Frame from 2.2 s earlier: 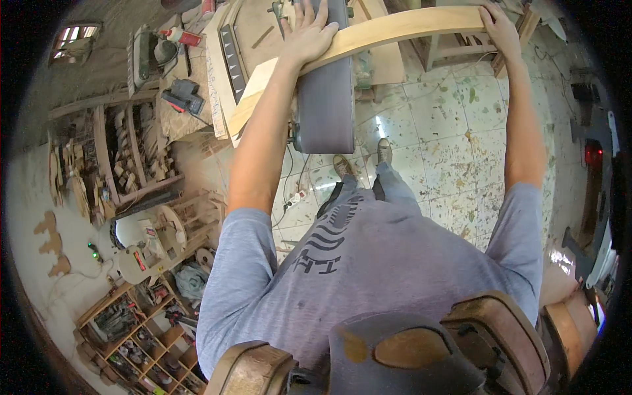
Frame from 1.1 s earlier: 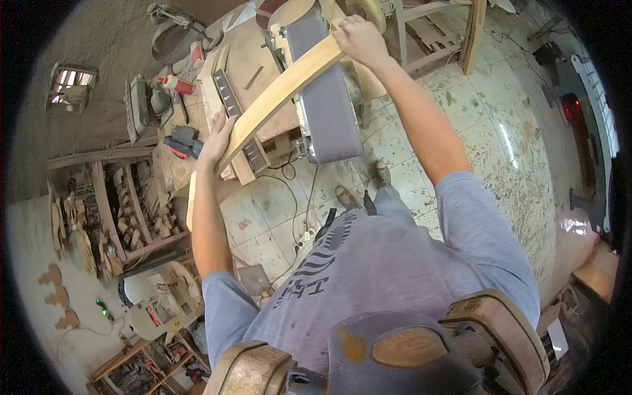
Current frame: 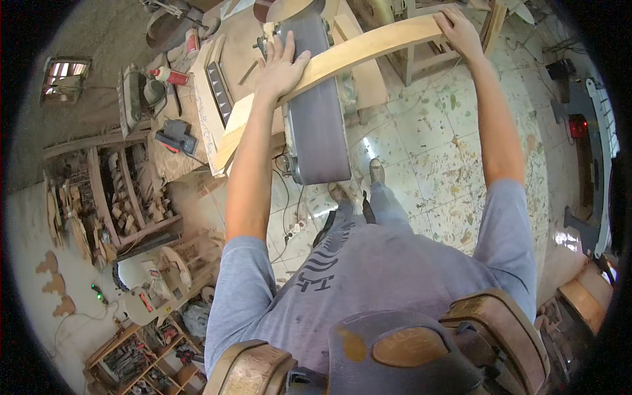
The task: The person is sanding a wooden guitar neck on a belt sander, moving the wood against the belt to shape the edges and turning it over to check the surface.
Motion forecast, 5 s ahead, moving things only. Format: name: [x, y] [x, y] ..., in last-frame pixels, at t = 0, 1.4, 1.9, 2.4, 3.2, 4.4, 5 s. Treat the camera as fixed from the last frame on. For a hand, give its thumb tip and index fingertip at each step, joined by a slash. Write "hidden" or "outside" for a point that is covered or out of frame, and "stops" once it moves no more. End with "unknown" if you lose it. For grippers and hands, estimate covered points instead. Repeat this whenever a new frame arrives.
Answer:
light wooden guitar neck: [324, 65] [232, 134] [265, 95] [318, 70] [277, 94] [205, 154] [231, 119]
left hand: [309, 54]/[288, 32] [210, 136]/[203, 122] [244, 91]/[232, 71] [306, 57]/[283, 38] [261, 88]/[241, 73] [221, 190]/[221, 169] [212, 109]/[276, 54]
right hand: [438, 16]/[438, 9] [316, 52]/[329, 39] [379, 32]/[387, 21] [429, 8]/[431, 2] [368, 12]/outside [390, 12]/outside [341, 249]/[330, 207]

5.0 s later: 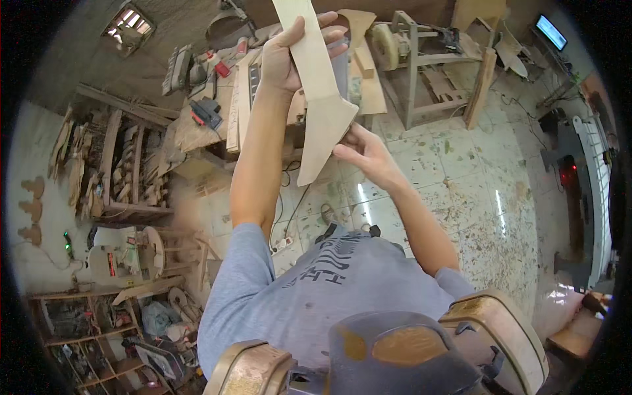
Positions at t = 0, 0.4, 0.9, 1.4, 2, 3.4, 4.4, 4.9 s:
light wooden guitar neck: [300, 25] [342, 15] outside outside outside outside outside outside
left hand: [293, 20]/[326, 14] outside outside outside outside outside outside outside
right hand: [337, 145]/[332, 122] [364, 139]/[354, 120] [380, 129]/[368, 109] [390, 120]/[371, 98] [445, 70]/[378, 83] [444, 32]/[297, 66] [402, 28]/[356, 13] [510, 5]/[449, 7]

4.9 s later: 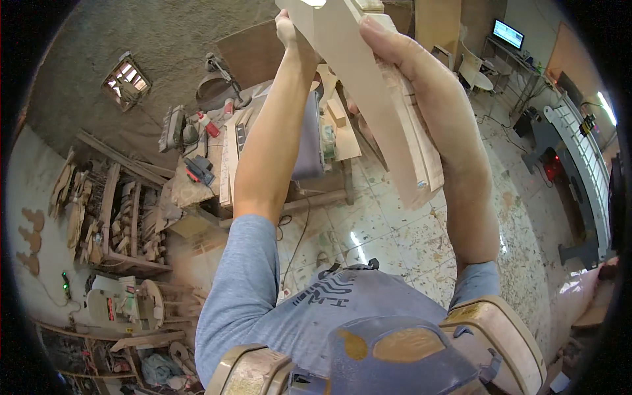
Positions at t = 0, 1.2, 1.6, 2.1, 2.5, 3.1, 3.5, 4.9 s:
light wooden guitar neck: [316, 8] [292, 48] [288, 50] [295, 57] [317, 120] [326, 121] [307, 128] [342, 108]
left hand: outside [270, 30]/[282, 27] [269, 34]/[283, 29] [263, 38]/[255, 25] [247, 115]/[251, 99] [285, 158]/[273, 151] [261, 176]/[251, 169] [306, 144]/[295, 127]
right hand: [377, 30]/[348, 51] [369, 83]/[315, 90] [332, 91]/[308, 93] [332, 119]/[322, 91] [382, 140]/[349, 118] [375, 92]/[364, 82] [348, 97]/[338, 88] [382, 78]/[372, 70]

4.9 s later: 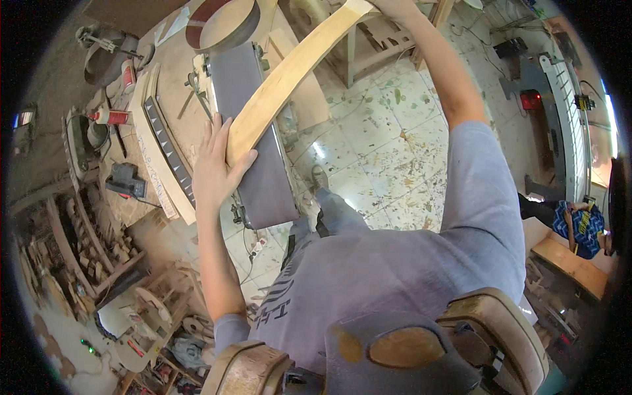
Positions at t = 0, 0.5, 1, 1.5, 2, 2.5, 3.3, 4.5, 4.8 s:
light wooden guitar neck: [301, 63] [275, 81] [242, 129] [228, 157] [268, 82] [205, 130] [214, 199] [247, 127] [229, 149]
left hand: [254, 152]/[228, 120] [220, 182]/[198, 149] [197, 229]/[176, 197] [185, 253]/[170, 227] [271, 273]/[300, 234] [235, 249]/[224, 242] [213, 241]/[195, 237] [232, 114]/[215, 95] [212, 151]/[198, 130]
right hand: [367, 0]/outside [343, 16]/[326, 2] [313, 48]/[289, 33] [285, 80]/[270, 72] [329, 247]/[248, 204] [294, 211]/[301, 156] [268, 72]/[277, 62] outside [289, 13]/[296, 10]

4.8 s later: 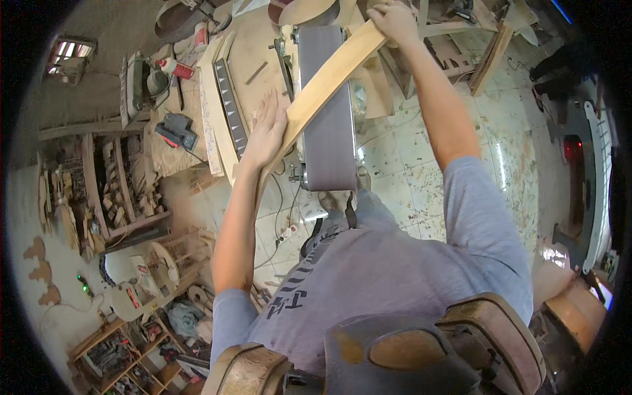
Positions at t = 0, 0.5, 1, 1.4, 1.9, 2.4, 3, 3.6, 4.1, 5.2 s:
light wooden guitar neck: [296, 117] [270, 145] [244, 175] [173, 119] [224, 52] [237, 26] [228, 25] [228, 47] [216, 54] [206, 91]
left hand: [284, 110]/[271, 92] [261, 159]/[246, 134] [241, 196]/[231, 171] [142, 112]/[163, 53] [188, 21]/outside outside outside [198, 54]/outside [177, 77]/[165, 17] [178, 114]/[156, 75]
right hand: [370, 11]/[376, 10] [334, 36]/[344, 30] [322, 49]/[327, 39] [272, 151]/[241, 138] [360, 156]/[270, 142] [380, 151]/[285, 134] [334, 160]/[300, 111] [412, 74]/[376, 66] [432, 48]/[374, 51] [458, 93]/[420, 85]

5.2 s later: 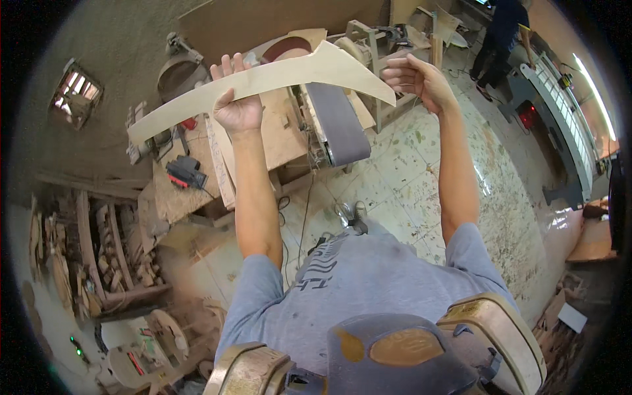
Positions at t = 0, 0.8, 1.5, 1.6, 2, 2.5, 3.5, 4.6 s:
light wooden guitar neck: [255, 80] [220, 216] [235, 331] [233, 344] [260, 383] outside outside [252, 363]
left hand: [231, 93]/[214, 66] [215, 240]/[170, 227] [246, 330]/[201, 345] [243, 341]/[200, 356] [262, 388]/outside outside outside [251, 369]/[235, 366]
right hand: [411, 56]/[390, 63] [412, 167]/[405, 168] [402, 212]/[402, 215] [396, 210]/[397, 211] [395, 228]/[397, 229] [369, 237]/[372, 236] [362, 259]/[365, 257] [377, 251]/[380, 249]

